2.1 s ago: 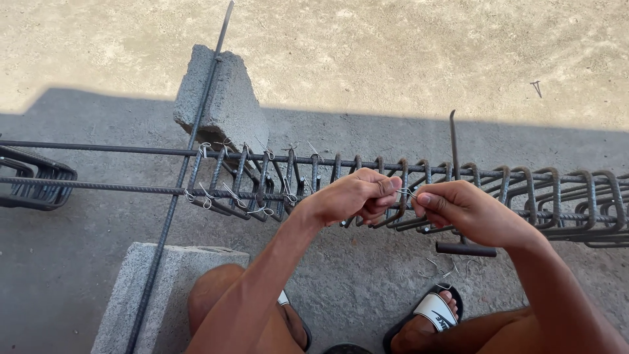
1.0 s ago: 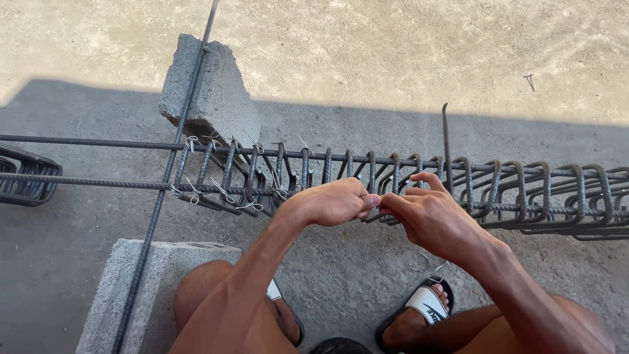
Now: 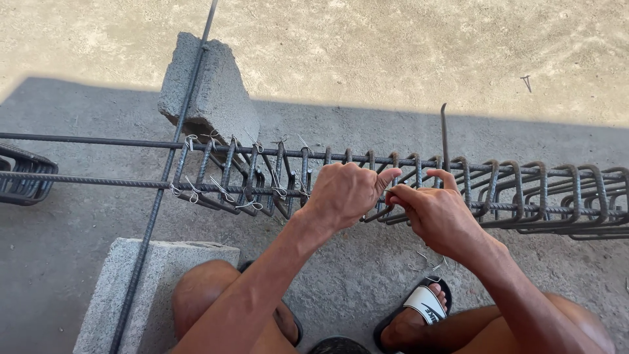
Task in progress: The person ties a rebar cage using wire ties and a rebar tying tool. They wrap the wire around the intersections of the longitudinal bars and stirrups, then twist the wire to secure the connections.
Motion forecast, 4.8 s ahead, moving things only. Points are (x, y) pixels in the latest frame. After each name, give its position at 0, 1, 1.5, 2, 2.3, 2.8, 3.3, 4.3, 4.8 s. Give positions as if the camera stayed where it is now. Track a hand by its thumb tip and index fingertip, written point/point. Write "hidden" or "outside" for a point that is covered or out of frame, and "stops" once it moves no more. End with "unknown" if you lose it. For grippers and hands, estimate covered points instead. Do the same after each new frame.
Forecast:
short silver tie wire: (386, 191) (386, 187) (393, 192) (401, 198) hidden hidden hidden (404, 235) (406, 239)
left hand: (394, 170)/(363, 199) (393, 160)/(366, 201) (387, 156)/(390, 201) (401, 159)/(405, 205) (401, 161)/(388, 193) (406, 187)/(378, 203) (410, 188)/(378, 206) (414, 186)/(375, 212) (419, 194)/(380, 214)
right hand: (401, 201)/(402, 206) (385, 200)/(391, 205) (393, 181)/(393, 210) (404, 171)/(408, 207) (402, 178)/(402, 190) (400, 207)/(398, 223) (401, 205)/(397, 227) (402, 205)/(396, 235) (395, 212)/(405, 245)

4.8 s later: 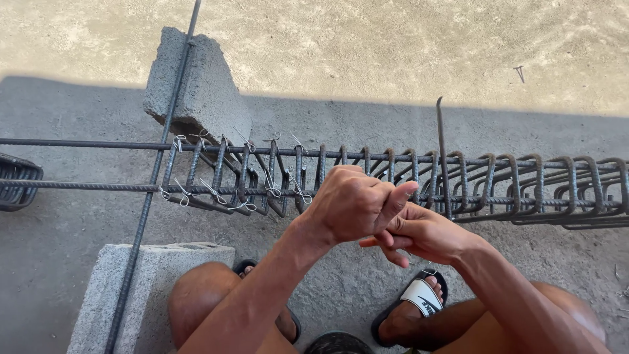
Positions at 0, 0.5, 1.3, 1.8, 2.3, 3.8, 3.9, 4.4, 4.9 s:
short silver tie wire: (396, 236) (398, 240) (371, 196) (375, 199) (378, 201) (395, 223) (396, 223) (393, 202) (392, 192)
left hand: (408, 191)/(370, 212) (411, 196)/(369, 228) (383, 148)/(362, 195) (394, 154)/(358, 200) (394, 138)/(365, 189) (389, 218)/(362, 246) (390, 219)/(359, 244) (380, 197)/(353, 214) (388, 191)/(375, 210)
right hand: (385, 209)/(396, 242) (384, 234)/(404, 258) (373, 199)/(377, 214) (367, 213)/(378, 228) (378, 218)/(378, 239) (405, 224)/(418, 237) (406, 224)/(420, 237) (423, 205)/(417, 205) (406, 202)/(399, 189)

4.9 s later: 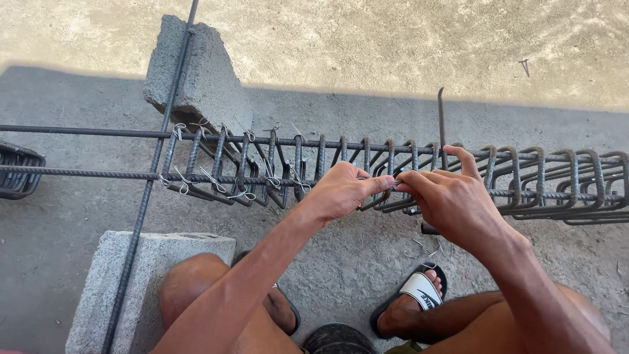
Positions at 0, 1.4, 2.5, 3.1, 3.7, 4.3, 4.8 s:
short silver tie wire: (395, 185) (389, 171) (380, 155) (366, 136) (340, 161) (332, 159) (330, 156)
left hand: (390, 184)/(378, 203) (379, 164)/(360, 193) (372, 143)/(349, 171) (336, 103)/(331, 131) (314, 122)/(313, 127) (316, 136)/(314, 142) (308, 131)/(312, 132)
right hand: (409, 194)/(402, 181) (401, 183)/(405, 182) (394, 158)/(397, 161) (404, 156)/(403, 153) (363, 166)/(368, 166) (338, 159)/(344, 163) (343, 172)/(346, 166)

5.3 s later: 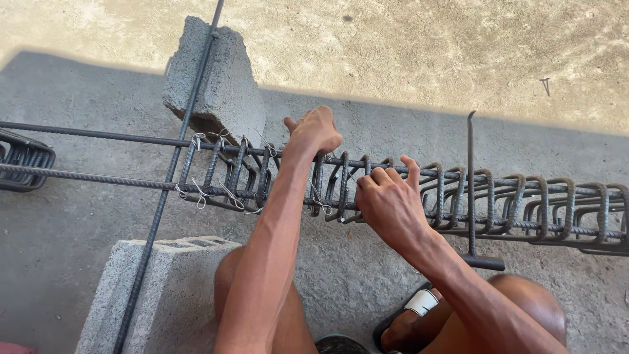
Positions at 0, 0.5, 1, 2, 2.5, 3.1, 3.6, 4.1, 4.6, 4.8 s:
short silver tie wire: (346, 169) (359, 155) (346, 147) (350, 148) (349, 145) (350, 146) (347, 146) stops
left hand: (326, 139)/(333, 143) (344, 148)/(356, 137) (335, 139)/(346, 143) (343, 150)/(349, 144) (342, 155)/(353, 147) (348, 159)/(353, 153) (351, 163)/(356, 162) (346, 148)/(342, 149) (350, 154)/(344, 152) (352, 156)/(345, 152)
right hand: (361, 188)/(364, 186) (367, 167)/(370, 167) (359, 162)/(368, 163) (354, 147)/(362, 148) (353, 147)/(357, 149) (346, 144)/(350, 144) (343, 143)/(348, 142) (343, 141)/(350, 142) (350, 146)/(351, 145) (349, 141)/(349, 141)

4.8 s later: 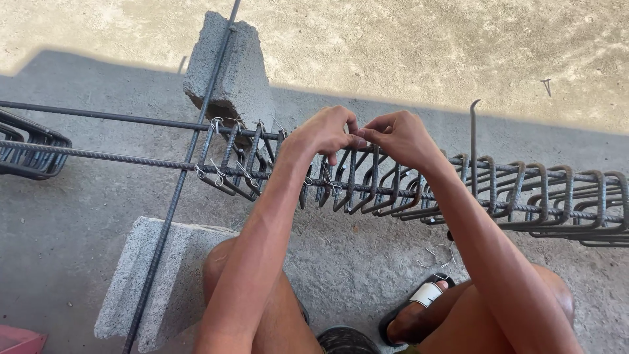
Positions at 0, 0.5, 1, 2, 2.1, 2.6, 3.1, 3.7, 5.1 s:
short silver tie wire: (358, 134) (360, 139) (365, 141) (368, 142) (368, 143) (362, 143) (359, 141) (358, 143) (356, 147)
T-handled rebar tying hook: (474, 171) (474, 171) (471, 175) (419, 198) (421, 200) (419, 215) (410, 214) (397, 221) (387, 223)
left hand: (363, 147)/(355, 144) (363, 140)/(354, 141) (367, 141)/(354, 144) (369, 138)/(358, 145) (369, 138)/(358, 145) (368, 133)/(348, 146) (365, 135)/(350, 144) (356, 130)/(349, 143) (350, 135)/(348, 139)
right hand: (360, 132)/(360, 133) (410, 157)/(413, 149) (469, 216)/(483, 191) (464, 227)/(455, 203) (465, 234)/(456, 208) (448, 258)/(449, 229) (427, 282)/(432, 231) (413, 290)/(414, 248) (428, 291)/(399, 257)

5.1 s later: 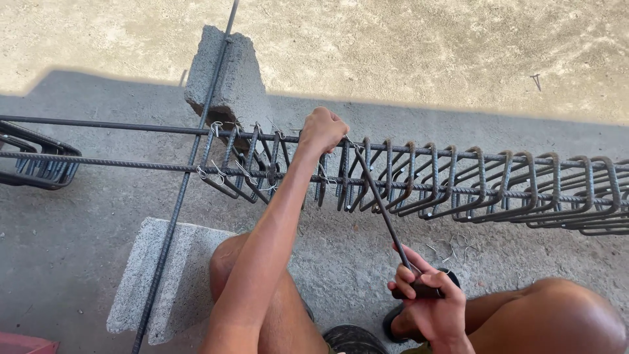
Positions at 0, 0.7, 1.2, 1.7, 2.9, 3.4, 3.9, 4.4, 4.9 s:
T-handled rebar tying hook: (383, 211) (389, 211) (402, 207) (415, 222) (410, 226) (407, 215) (385, 207) (386, 205) (391, 204)
left hand: (344, 132)/(342, 135) (354, 111)/(350, 113) (337, 135)/(339, 133) (347, 134)/(339, 139) (355, 129)/(343, 131) (359, 131)/(346, 135) (349, 125)/(337, 132) (349, 127)/(337, 132) (336, 127)/(337, 126)
right hand: (427, 277)/(397, 246) (429, 285)/(414, 245) (439, 272)/(424, 232) (466, 279)/(442, 243) (448, 279)/(433, 247) (452, 272)/(433, 238) (409, 281)/(400, 241) (424, 270)/(405, 236) (448, 261)/(411, 238)

